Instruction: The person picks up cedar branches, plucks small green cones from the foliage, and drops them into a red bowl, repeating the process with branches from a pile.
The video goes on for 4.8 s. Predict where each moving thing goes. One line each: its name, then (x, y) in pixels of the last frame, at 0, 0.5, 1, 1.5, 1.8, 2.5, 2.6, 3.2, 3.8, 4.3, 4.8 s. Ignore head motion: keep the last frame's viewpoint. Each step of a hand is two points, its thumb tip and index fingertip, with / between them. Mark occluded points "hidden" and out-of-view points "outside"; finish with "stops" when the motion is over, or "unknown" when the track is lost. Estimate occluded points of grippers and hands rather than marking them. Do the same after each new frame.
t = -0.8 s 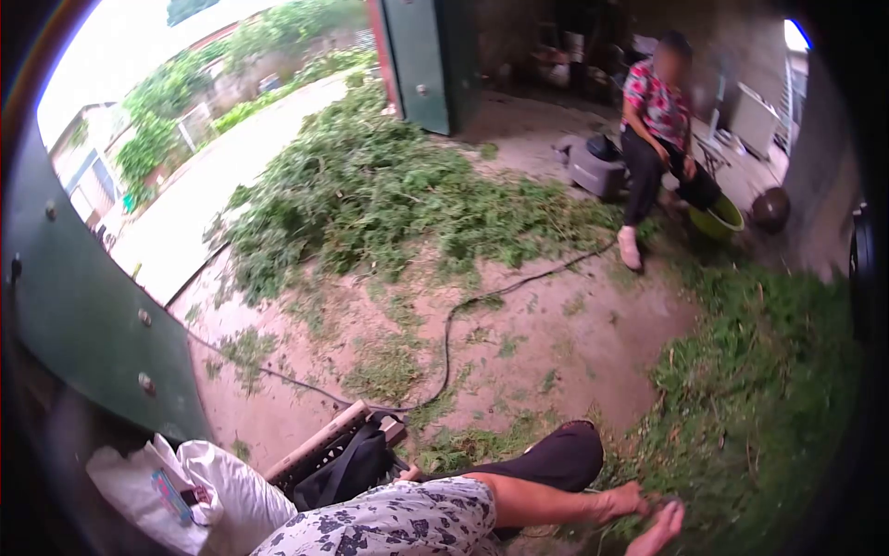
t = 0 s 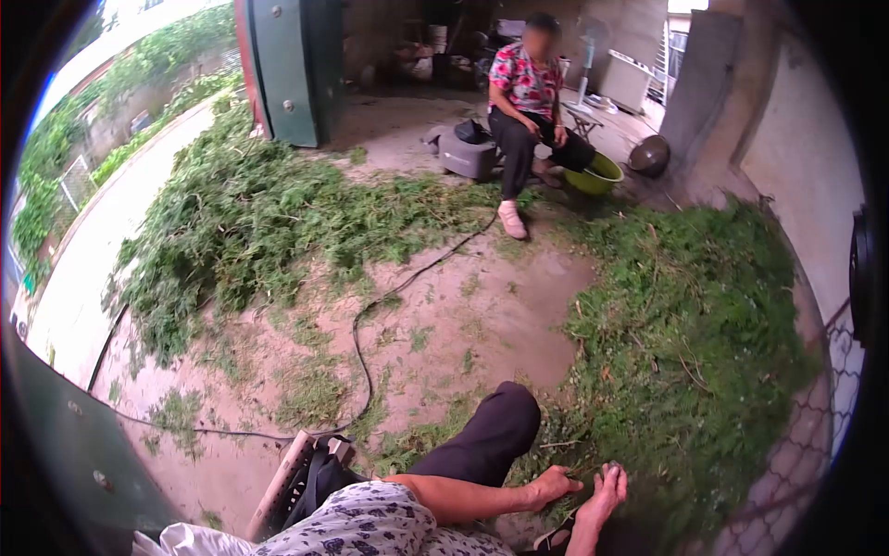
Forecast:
small green cedar sprig: (575, 493) (559, 528) (374, 233) hidden hidden hidden hidden hidden hidden hidden hidden
left hand: (582, 485)/(581, 482) (583, 514)/(581, 511) (377, 228)/(380, 235) (544, 401)/(546, 381) (586, 422)/(595, 398) (602, 383)/(614, 365) (584, 453)/(593, 445) (567, 510)/(572, 503) (544, 524)/(550, 518) (584, 485)/(592, 476) (629, 432)/(635, 426)
right hand: (612, 470)/(611, 464) (585, 504)/(585, 497) (588, 506)/(583, 510) (552, 507)/(557, 501) (548, 507)/(549, 502) (553, 494)/(548, 499) (556, 495)/(551, 499) (584, 508)/(580, 494) (556, 520)/(554, 510) (529, 521)/(527, 514) outside

